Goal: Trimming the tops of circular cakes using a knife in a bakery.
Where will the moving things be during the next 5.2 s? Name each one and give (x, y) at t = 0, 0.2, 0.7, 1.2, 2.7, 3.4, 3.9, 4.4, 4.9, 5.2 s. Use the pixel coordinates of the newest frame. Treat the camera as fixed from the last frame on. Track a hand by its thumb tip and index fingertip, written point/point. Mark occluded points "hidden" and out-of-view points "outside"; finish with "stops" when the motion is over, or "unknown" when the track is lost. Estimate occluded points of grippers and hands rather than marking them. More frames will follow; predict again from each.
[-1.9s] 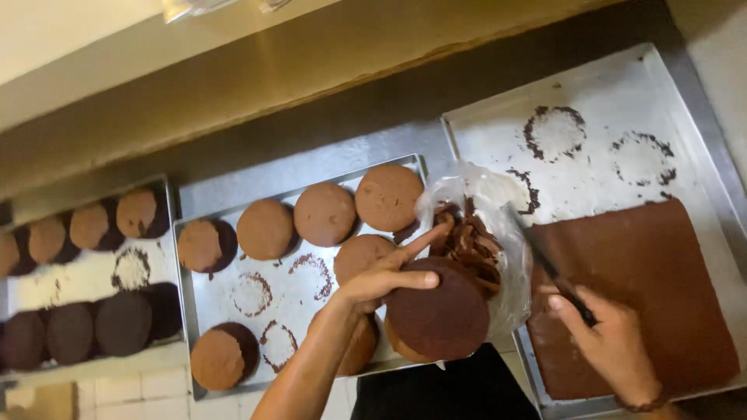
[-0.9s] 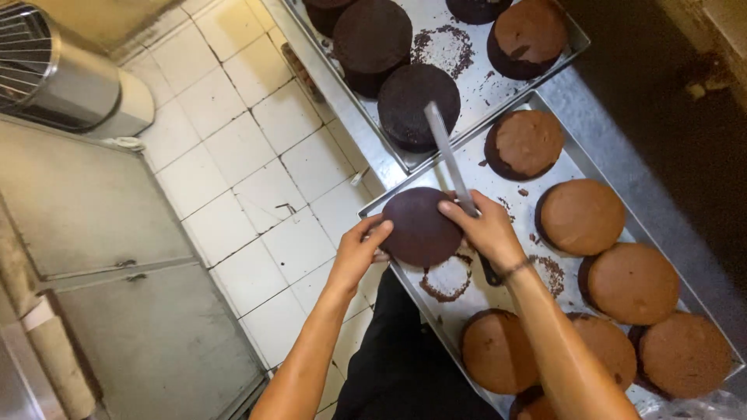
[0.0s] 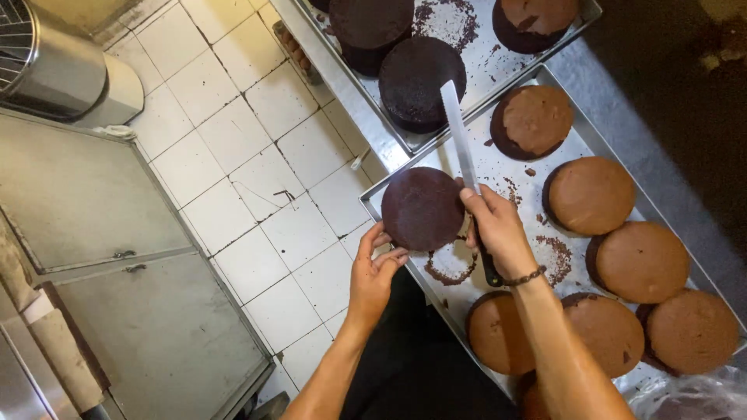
long knife with black handle: (467, 169) (490, 170) (714, 387) (657, 414) outside outside outside outside outside outside
round chocolate cake layer: (503, 333) (503, 333) (507, 330) (610, 405) outside outside outside outside outside outside
left hand: (394, 258)/(386, 222) (387, 256)/(379, 228) (498, 319)/(483, 282) outside/(585, 342) outside outside (700, 409)/(689, 404) outside outside outside
right hand: (465, 193)/(457, 194) (488, 199)/(476, 195) outside/(665, 393) outside/(606, 415) outside outside outside outside outside outside

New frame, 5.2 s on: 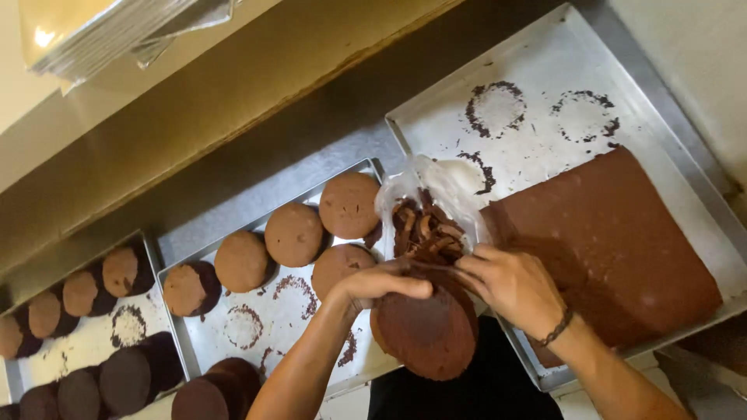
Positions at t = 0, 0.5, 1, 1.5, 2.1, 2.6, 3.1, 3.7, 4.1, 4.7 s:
long knife with black handle: (449, 270) (448, 236) (449, 266) (462, 280) (459, 274) (502, 213) (291, 321) (307, 323) (324, 243) (363, 235)
round chocolate cake layer: (425, 323) (390, 270) (401, 298) (410, 321) (430, 327) (339, 337) (275, 374) stops
round chocolate cake layer: (242, 261) (242, 261) (242, 261) (242, 261) (242, 261) (242, 261) (242, 261) (242, 261) (242, 261) (222, 273)
left hand: (420, 289)/(434, 271) (341, 275)/(379, 238) (355, 277)/(395, 253) (369, 297)/(405, 267) (422, 311)/(448, 285) (307, 348)/(315, 308) (285, 416)/(256, 406) outside (244, 289)/(244, 290) (218, 287)/(204, 273)
right hand: (463, 279)/(465, 266) (455, 265)/(437, 273) (484, 270)/(481, 252) (489, 284)/(490, 270) (484, 286)/(486, 271) (508, 258)/(507, 271) (307, 335)/(308, 325) (323, 343)/(326, 341) (338, 280)/(337, 273) (370, 278)/(369, 267)

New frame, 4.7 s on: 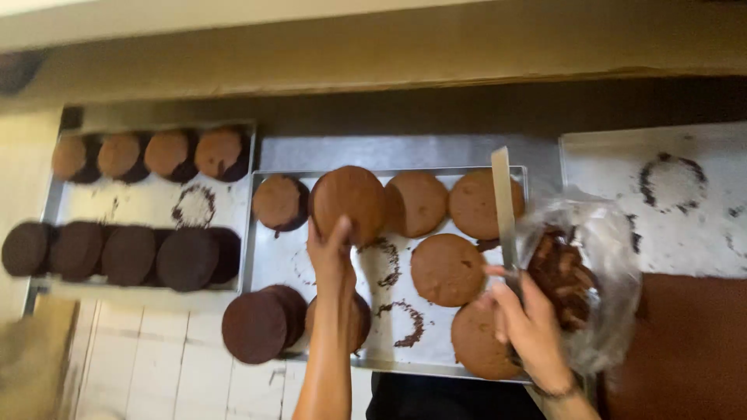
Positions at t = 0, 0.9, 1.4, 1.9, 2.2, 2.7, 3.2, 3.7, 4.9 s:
long knife with black handle: (508, 239) (600, 322) (554, 312) (607, 280) (613, 300) (571, 313) (583, 341) (587, 299) (576, 328)
round chocolate cake layer: (348, 207) (527, 307) (561, 355) (548, 337) (552, 304) (525, 326) (540, 349) (528, 332) (526, 314)
left hand: (346, 218)/(325, 197) (502, 286)/(517, 267) (560, 317)/(562, 304) (586, 313)/(575, 292) (520, 290)/(554, 268) (502, 280)/(525, 280) (542, 307)/(546, 291) (552, 312)/(540, 296) (502, 275)/(516, 265)
right hand: (501, 284)/(492, 271) (627, 352)/(639, 340) (594, 335)/(600, 324) (617, 322)/(589, 325) (610, 329)/(570, 322) (605, 341)/(618, 328) (614, 362)/(626, 346) (587, 329)/(590, 312) (599, 343)/(612, 330)

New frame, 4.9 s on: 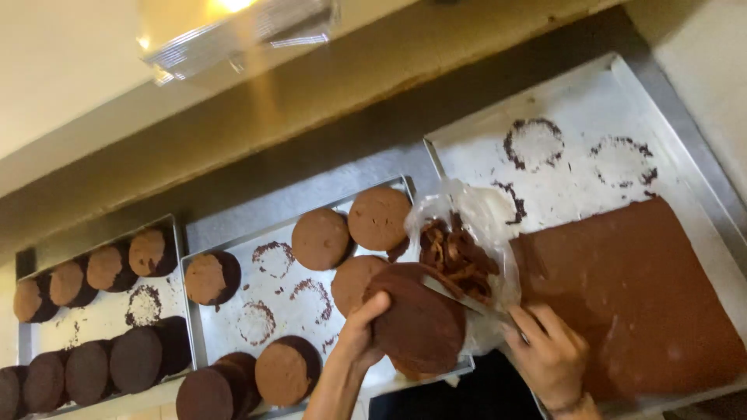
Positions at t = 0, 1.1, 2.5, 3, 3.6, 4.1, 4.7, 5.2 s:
long knife with black handle: (484, 310) (490, 259) (415, 283) (274, 340) (296, 326) (461, 253) (450, 266) (438, 222)
round chocolate cake layer: (416, 317) (457, 319) (381, 372) (269, 396) (264, 386) stops
round chocolate cake layer: (358, 283) (358, 283) (358, 283) (358, 283) (358, 283) (362, 293) (355, 298) (410, 303)
left hand: (375, 290)/(404, 272) (410, 279)/(444, 260) (334, 387)/(344, 353) outside/(259, 411) outside (353, 304)/(339, 299) (346, 302)/(323, 279) (355, 305)/(396, 273)
right hand: (507, 318)/(514, 302) (502, 282)/(467, 278) (415, 331)/(412, 312) (274, 366)/(283, 351) (301, 351)/(306, 345) (464, 287)/(455, 279) (450, 314)/(445, 295) (453, 275)/(436, 259)

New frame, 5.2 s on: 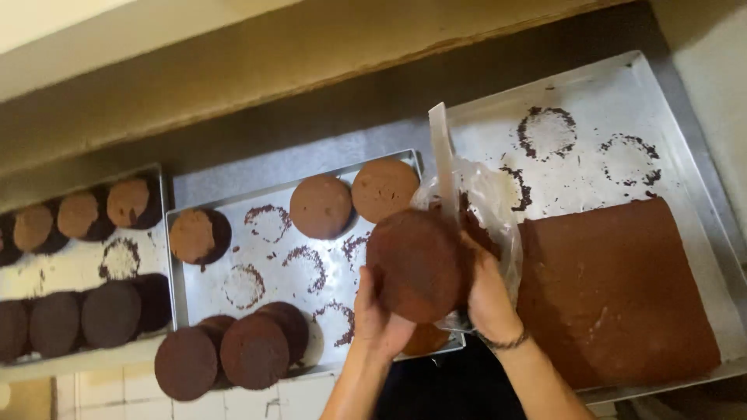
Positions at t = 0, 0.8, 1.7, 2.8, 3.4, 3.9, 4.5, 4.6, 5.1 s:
long knife with black handle: (448, 192) (457, 276) (483, 242) (453, 273) (497, 232) (484, 264) (451, 270) (456, 268) (464, 275)
round chocolate cake layer: (418, 265) (422, 293) (429, 286) (429, 303) (450, 289) (414, 257) (426, 295) (421, 290) (428, 305)
left hand: (361, 264)/(401, 239) (383, 267)/(409, 259) (421, 258)/(436, 248) (407, 265)/(428, 264) (444, 249)/(455, 251) (371, 238)/(407, 225) (403, 258)/(421, 254) (399, 252)/(418, 243) (427, 280)/(429, 256)
right hand: (458, 244)/(441, 229) (496, 298)/(507, 287) (479, 266)/(482, 258) (500, 298)/(502, 287) (495, 262)/(481, 265) (507, 290)/(511, 275) (494, 284)/(497, 270) (493, 288)/(499, 274) (499, 298)/(504, 289)

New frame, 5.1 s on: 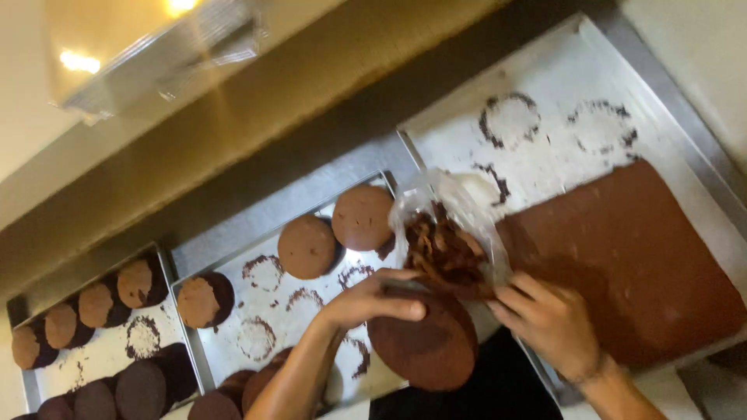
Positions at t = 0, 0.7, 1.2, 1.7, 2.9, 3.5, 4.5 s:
long knife with black handle: (455, 291) (444, 263) (454, 259) (452, 227) (278, 219) (451, 225) (490, 292)
round chocolate cake layer: (423, 334) (392, 286) (417, 310) (230, 307) (251, 278) stops
round chocolate cake layer: (307, 246) (307, 246) (307, 246) (307, 246) (307, 246) (299, 241) (404, 305)
left hand: (413, 310)/(418, 277) (347, 278)/(385, 250) (379, 293)/(408, 266) (255, 307)/(213, 297) (285, 301)/(288, 293) (288, 248)/(281, 246) (362, 315)/(391, 275)
right hand: (496, 307)/(498, 297) (466, 284)/(464, 273) (467, 275)/(468, 257) (409, 266)/(415, 259) (302, 250)/(305, 241) (469, 270)/(462, 261) (528, 305)/(531, 293)

